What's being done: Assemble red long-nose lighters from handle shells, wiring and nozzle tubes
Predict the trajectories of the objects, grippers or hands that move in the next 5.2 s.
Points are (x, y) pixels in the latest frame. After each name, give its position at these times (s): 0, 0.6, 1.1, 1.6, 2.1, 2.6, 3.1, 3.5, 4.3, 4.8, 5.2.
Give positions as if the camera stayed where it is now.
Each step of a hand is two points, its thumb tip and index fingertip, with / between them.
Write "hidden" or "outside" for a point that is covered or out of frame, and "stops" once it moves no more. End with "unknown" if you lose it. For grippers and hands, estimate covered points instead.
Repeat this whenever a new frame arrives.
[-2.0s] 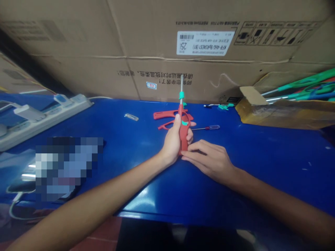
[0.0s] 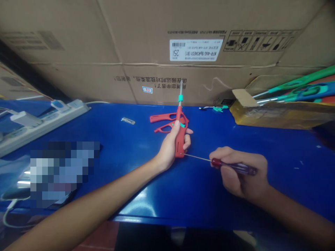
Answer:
assembled red long-nose lighter: (180, 120) (180, 119) (180, 120) (179, 118) (165, 108) (162, 105) (164, 103) (162, 102) (163, 100) stops
small screwdriver with red and purple handle: (216, 163) (209, 160) (210, 160) (206, 162) (203, 148) (201, 148) (204, 146) (202, 145) (203, 146) (203, 149) (202, 146)
left hand: (179, 118)/(193, 133) (179, 118)/(193, 134) (178, 119)/(193, 135) (177, 119)/(192, 134) (166, 115)/(177, 131) (165, 112)/(173, 127) (166, 115)/(176, 130) stops
right hand: (220, 166)/(220, 169) (211, 162)/(213, 164) (211, 162)/(214, 164) (202, 164)/(207, 162) (204, 152)/(202, 146) (201, 154)/(201, 150) (203, 151)/(203, 147) (204, 149)/(202, 146) (202, 149)/(203, 145) (201, 149)/(205, 156) (199, 150)/(202, 148)

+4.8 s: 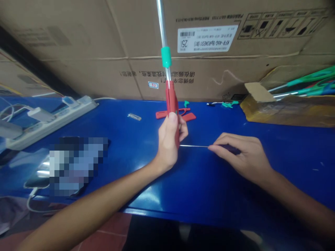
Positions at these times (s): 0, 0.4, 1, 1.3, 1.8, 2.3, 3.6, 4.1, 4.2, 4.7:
assembled red long-nose lighter: (170, 93) (172, 93) (169, 93) (163, 91) (168, 93) (174, 95) (176, 95) (186, 100) (183, 102) (193, 100)
small screwdriver with red and purple handle: (211, 146) (209, 144) (211, 146) (209, 146) (208, 148) (209, 148) (197, 152) (197, 156) (197, 155) (207, 150)
left hand: (173, 111)/(185, 125) (174, 109)/(183, 125) (171, 110)/(183, 124) (166, 108)/(180, 122) (171, 109)/(180, 127) (174, 109)/(180, 131) (178, 114)/(182, 131) (190, 120)/(186, 136) (188, 120)/(185, 137) (199, 123)/(190, 130)
right hand: (209, 147)/(213, 153) (207, 147)/(210, 145) (213, 140)/(211, 146) (207, 149)/(213, 146) (207, 152)/(207, 148) (206, 153)/(209, 152) (201, 149)/(194, 160) (205, 162)/(198, 160) (204, 160)/(197, 164) (201, 152)/(197, 151)

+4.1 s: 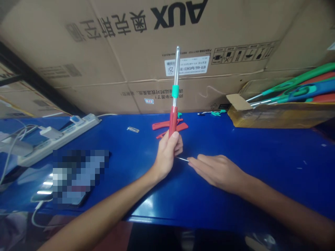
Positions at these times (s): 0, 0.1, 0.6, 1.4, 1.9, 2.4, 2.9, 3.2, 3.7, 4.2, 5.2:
assembled red long-nose lighter: (174, 114) (172, 115) (179, 114) (178, 117) (201, 132) (215, 137) (212, 137) (213, 140) (207, 135) (216, 130) (212, 127)
small screwdriver with red and purple handle: (187, 161) (187, 161) (196, 156) (196, 154) (212, 135) (205, 131) stops
left hand: (178, 130)/(176, 144) (176, 130)/(176, 145) (185, 132)/(180, 139) (185, 132)/(185, 136) (201, 146)/(203, 150) (207, 155)/(208, 150) (202, 153)/(204, 148) (203, 155)/(205, 153) (203, 150)/(204, 140) (206, 153)/(207, 164) (202, 157)/(204, 151)
right hand: (194, 166)/(190, 165) (192, 164)/(189, 169) (190, 158)/(188, 157) (194, 154)/(194, 158) (208, 137)/(207, 135) (225, 126)/(218, 126) (219, 132)/(215, 129) (217, 134)/(215, 133) (207, 132)/(201, 133) (213, 128)/(209, 130) (210, 131)/(224, 141)

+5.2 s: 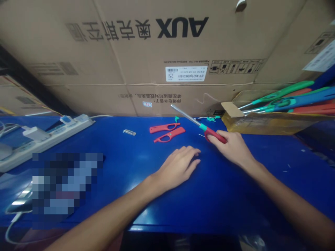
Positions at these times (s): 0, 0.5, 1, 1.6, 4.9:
assembled red long-nose lighter: (208, 132) (211, 130) (217, 124) (285, 91) (306, 111)
red handle shell with green dot: (170, 135) (170, 135) (170, 135) (170, 135) (191, 143)
left hand: (200, 161)/(201, 155) (198, 161)/(200, 156) (197, 159)/(200, 156) (196, 158)/(198, 156) (198, 148)/(198, 138)
right hand: (207, 136)/(220, 145) (212, 136)/(214, 136) (214, 130)/(219, 130) (278, 105)/(280, 109) (235, 166)/(236, 140)

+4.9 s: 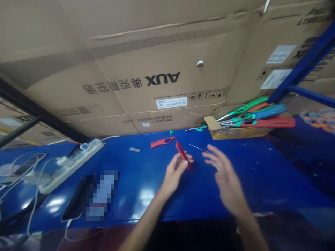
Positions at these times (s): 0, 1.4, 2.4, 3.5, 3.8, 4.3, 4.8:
red handle shell with green dot: (183, 155) (211, 149) stops
plain red handle shell: (162, 142) (186, 164) stops
metal nozzle tube with green collar and wires: (196, 129) (196, 129) hidden (170, 165) (169, 178) (169, 157) (169, 159)
left hand: (186, 161)/(186, 152) (180, 173)/(179, 158) unknown
right hand: (206, 173)/(208, 155) (198, 177)/(196, 162) (201, 173)/(198, 167) (181, 182)/(178, 172) (182, 180)/(179, 179) (180, 158)/(176, 158) (182, 159)/(178, 158)

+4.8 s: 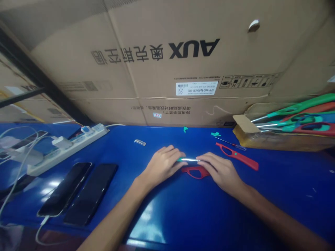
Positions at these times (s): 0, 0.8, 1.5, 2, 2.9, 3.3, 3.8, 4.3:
metal nozzle tube with green collar and wires: (181, 160) (177, 166) (193, 161) (180, 156) (181, 167) stops
left hand: (188, 163)/(185, 156) (100, 186)/(101, 173) (193, 165)/(199, 156) (178, 160)/(186, 155) (186, 171)/(186, 169) (184, 171)/(185, 169) (187, 169)/(188, 169) (188, 169)/(188, 168)
right hand: (201, 162)/(194, 160) (201, 169)/(196, 165) (201, 165)/(197, 154) (206, 161)/(204, 159) (205, 174)/(205, 173) (207, 175)/(206, 175) (209, 174)/(208, 175) (209, 178)/(208, 179)

